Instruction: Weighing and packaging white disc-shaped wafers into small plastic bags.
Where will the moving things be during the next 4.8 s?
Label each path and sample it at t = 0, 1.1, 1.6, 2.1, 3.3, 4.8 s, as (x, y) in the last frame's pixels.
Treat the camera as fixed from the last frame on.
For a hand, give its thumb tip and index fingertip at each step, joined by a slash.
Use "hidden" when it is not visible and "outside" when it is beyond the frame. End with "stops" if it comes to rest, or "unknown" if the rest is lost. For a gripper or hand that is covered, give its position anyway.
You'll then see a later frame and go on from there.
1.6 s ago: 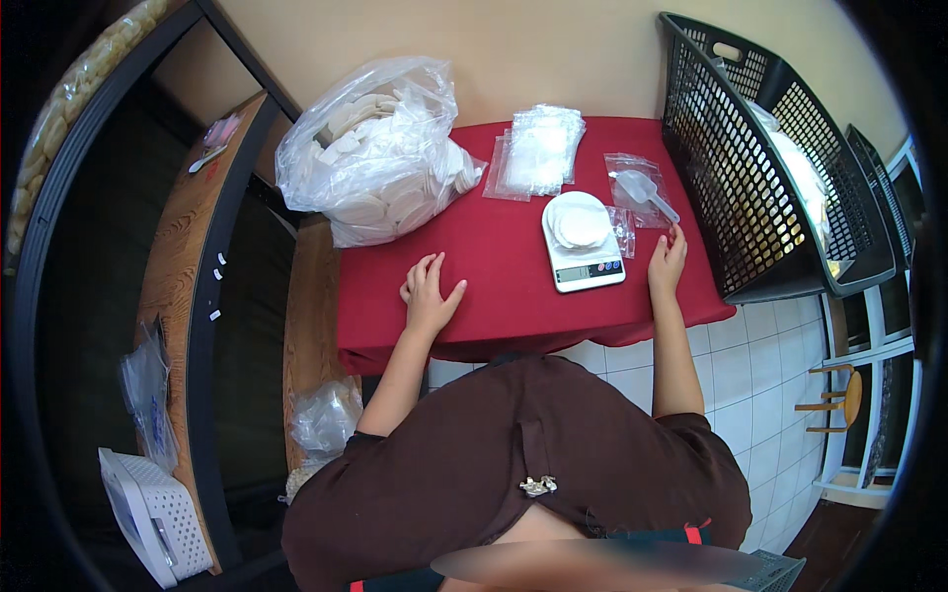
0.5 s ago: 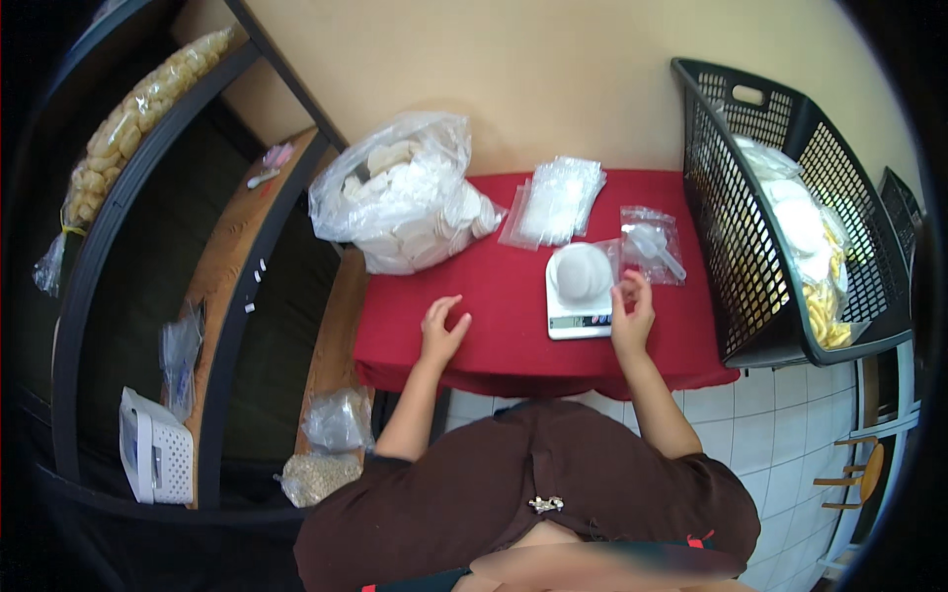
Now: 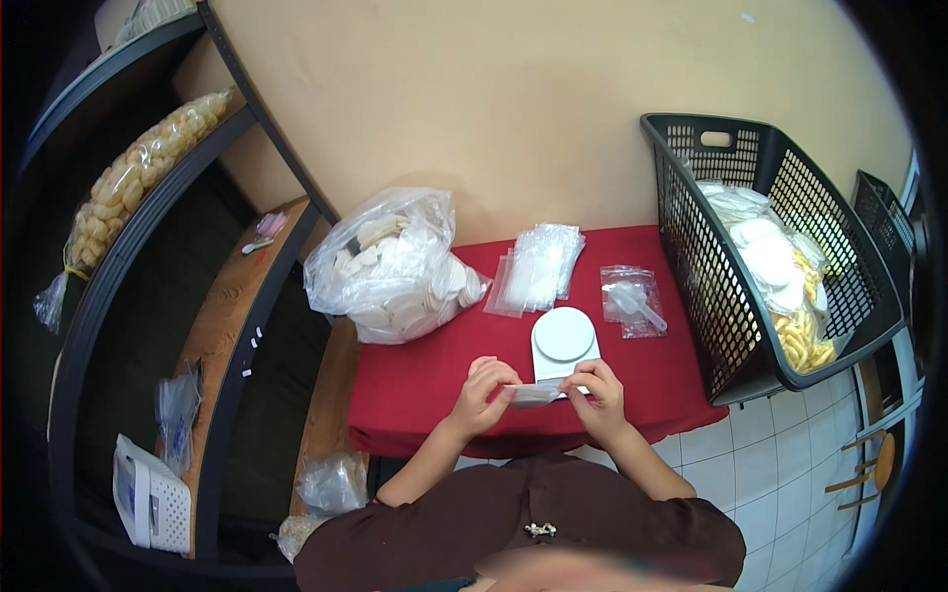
small clear zip bag of wafers: (532, 394) (497, 394) (753, 185) hidden hidden hidden
small clear zip bag: hidden hidden hidden hidden (450, 376) (478, 397)
left hand: (514, 387)/(513, 385) (461, 375)/(465, 374) (435, 382)/(440, 368) (402, 389)/(407, 377) (375, 372)/(443, 305) (506, 429)/(489, 351)
right hand: (564, 389)/(565, 385) (526, 385)/(524, 361) (788, 225)/(801, 206) (533, 311)/(528, 285) (504, 386)/(493, 387) (499, 399)/(495, 395)

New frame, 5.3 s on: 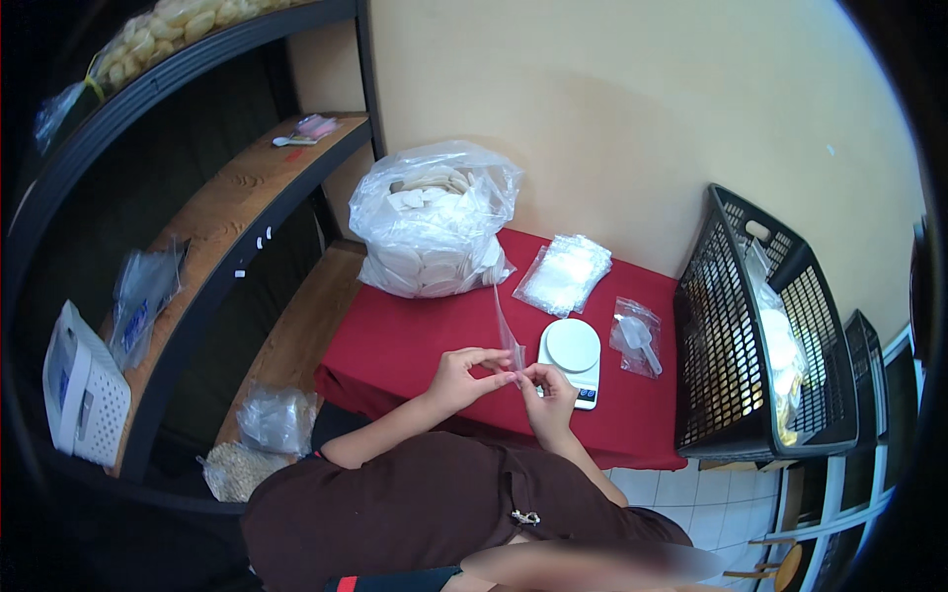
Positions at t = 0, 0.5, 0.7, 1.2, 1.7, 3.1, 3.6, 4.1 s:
small clear zip bag: (508, 334) (498, 345) (475, 368) (472, 343) (483, 381) (373, 311) (383, 274) (402, 306)
round white ridged wafer: hidden hidden hidden hidden hidden (461, 188) (415, 238) (406, 282)
left hand: (508, 381)/(507, 353) (484, 375)/(489, 373) (472, 376)/(473, 375) (487, 397)/(486, 374) (483, 409)/(503, 359) (387, 320)/(375, 279) (409, 296)/(363, 241) (428, 329)/(378, 259)
right hand: (521, 374)/(526, 372) (486, 384)/(491, 383) (487, 383)/(491, 386) (490, 383)/(489, 368) (473, 394)/(493, 371) (485, 190)/(482, 180) (441, 257)/(444, 244) (430, 296)/(433, 264)

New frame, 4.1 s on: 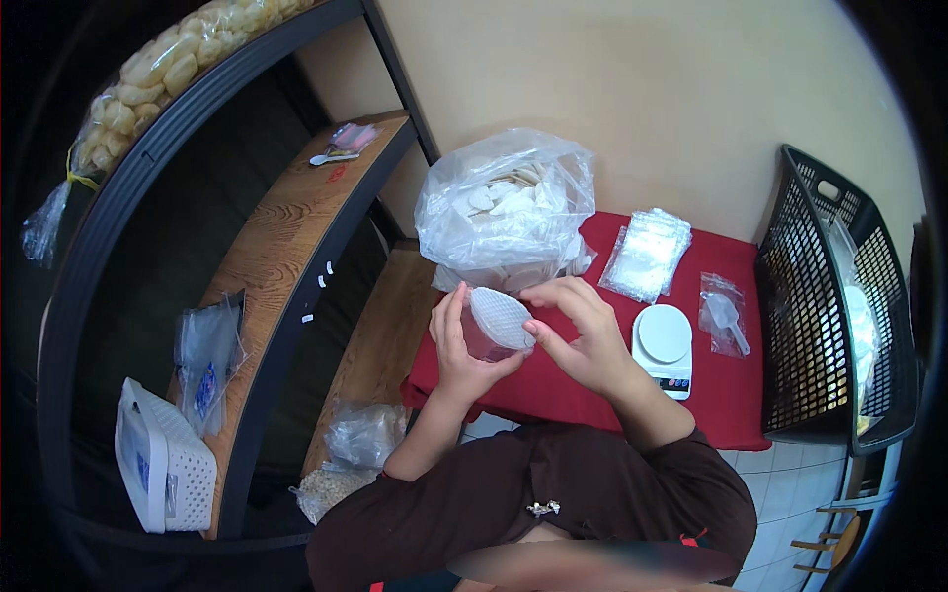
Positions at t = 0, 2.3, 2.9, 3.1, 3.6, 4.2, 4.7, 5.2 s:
small clear zip bag: (493, 332) (461, 354) (489, 327) (526, 321) (598, 351) (560, 358) (462, 368) (471, 357)
chipped white ridged wafer: hidden hidden (553, 237) (565, 290) (620, 352) (554, 366) hidden hidden
left hand: (523, 349)/(460, 286) (474, 383)/(453, 322) (514, 353)/(471, 287) (552, 347)/(509, 276) (604, 376)/(597, 300) (578, 382)/(554, 316) (487, 387)/(451, 337) (489, 382)/(465, 326)
right hand: (529, 328)/(528, 293) (482, 179)/(481, 162) (575, 256)/(573, 241) (587, 310)/(584, 295) (637, 362)/(636, 334) (578, 374)/(575, 360) (563, 236)/(541, 229) (488, 163)/(486, 156)

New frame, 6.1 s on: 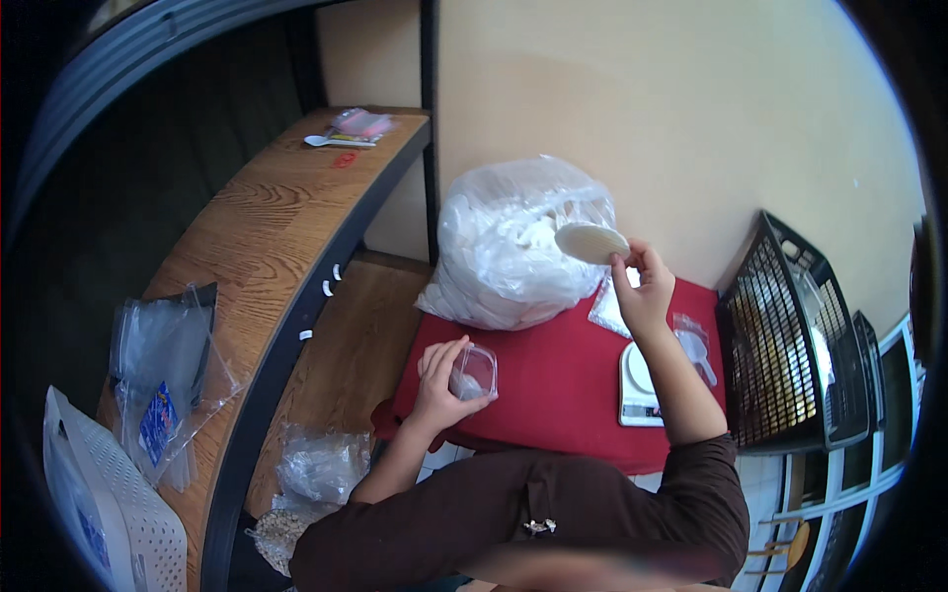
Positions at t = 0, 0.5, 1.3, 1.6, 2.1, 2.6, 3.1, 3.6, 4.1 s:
small clear zip bag: (472, 374) (542, 359) (526, 382) (509, 379) (529, 372) (561, 383) (582, 395) (643, 383) (657, 371)
round white ridged wafer: (591, 244) (588, 341) (533, 355) (520, 358) (550, 359) (564, 389) hidden hidden hidden
round white ridged wafer: (591, 241) (589, 339) (586, 228) (573, 246) hidden hidden hidden hidden hidden
left hand: (492, 398)/(469, 338) (563, 377)/(539, 312) (550, 392)/(516, 330) (536, 389)/(503, 332) (550, 383)/(535, 325) (577, 403)/(577, 346) (590, 417)/(606, 361) (641, 408)/(671, 363) (625, 403)/(641, 346)
right hand: (611, 259)/(617, 245) (610, 349)/(612, 336) (606, 236)/(605, 229) (577, 270)/(600, 249) (567, 365)/(573, 359) (576, 391)/(575, 384) (595, 405)/(592, 391) (689, 414)/(692, 405) (698, 421)/(699, 413)

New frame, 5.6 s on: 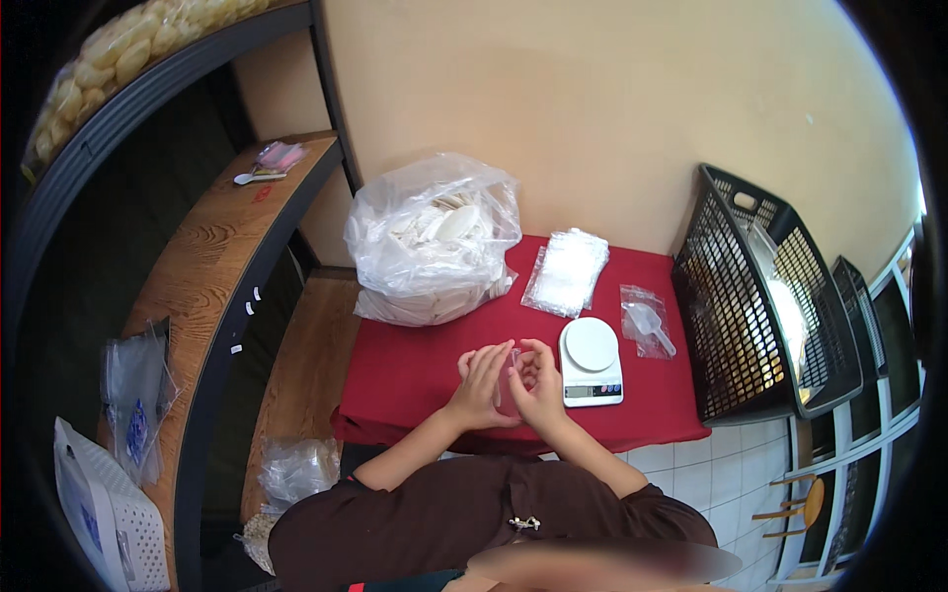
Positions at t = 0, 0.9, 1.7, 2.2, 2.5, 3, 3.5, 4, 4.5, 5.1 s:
small clear zip bag: (508, 380) (451, 382) (462, 367) (464, 366) (463, 363) (470, 368) (528, 350) (591, 345) stops
round white ridged wafer: hidden (462, 227) (478, 337) (467, 356) (463, 372) hidden hidden hidden hidden hidden
left hand: (521, 425)/(508, 346) (478, 416)/(442, 341) (486, 386)/(456, 333) (488, 379)/(446, 326) (487, 380)/(451, 328) (491, 384)/(457, 334) (502, 399)/(454, 336) (490, 386)/(473, 339) (490, 382)/(475, 342) (494, 382)/(486, 356)
right hand: (511, 370)/(524, 341) (463, 238)/(477, 216) (497, 336)/(501, 326) (482, 348)/(482, 339) (471, 370)/(469, 360) (469, 389)/(471, 373) (558, 355)/(559, 338) (642, 358)/(658, 349) (649, 363)/(648, 358) (618, 359)/(630, 345)

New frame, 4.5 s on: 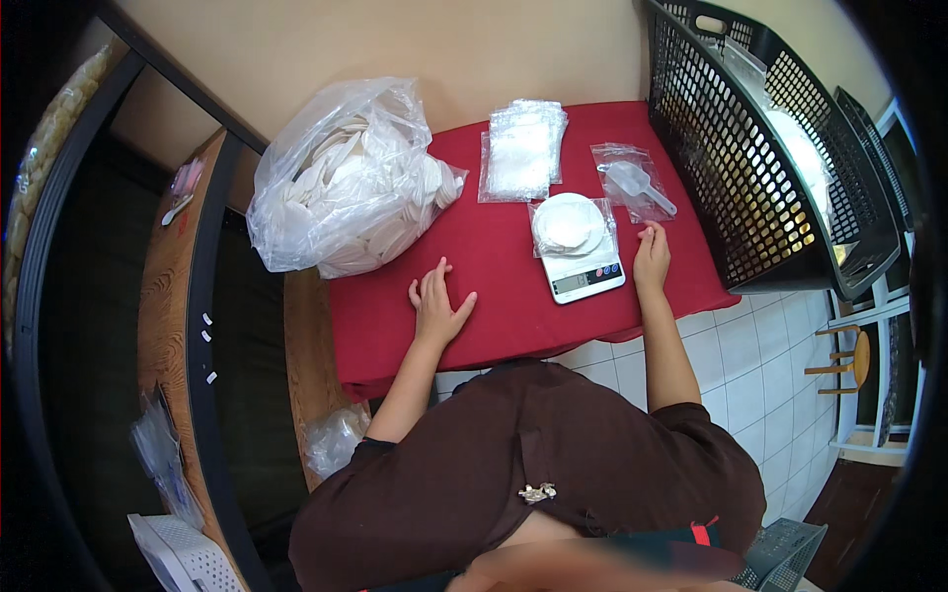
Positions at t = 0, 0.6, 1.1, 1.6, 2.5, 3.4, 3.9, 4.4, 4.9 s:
small clear zip bag: (570, 226) (570, 226) (473, 322) (433, 321) (413, 334) (401, 329) (388, 341) (452, 331) (589, 183)
left hand: (474, 298)/(443, 261) (478, 296)/(461, 271) (409, 311)/(422, 271) (391, 317)/(396, 308) (371, 326)/(368, 323) (372, 325)/(369, 322) (362, 329)/(360, 327) (423, 319)/(422, 316) (429, 300)/(424, 289)
right hand: (648, 229)/(647, 223) (610, 233)/(620, 213) (486, 295)/(480, 278) (451, 305)/(447, 269) (436, 323)/(437, 292) (423, 310)/(418, 275) (408, 331)/(392, 293) (479, 312)/(450, 286) (645, 183)/(648, 172)

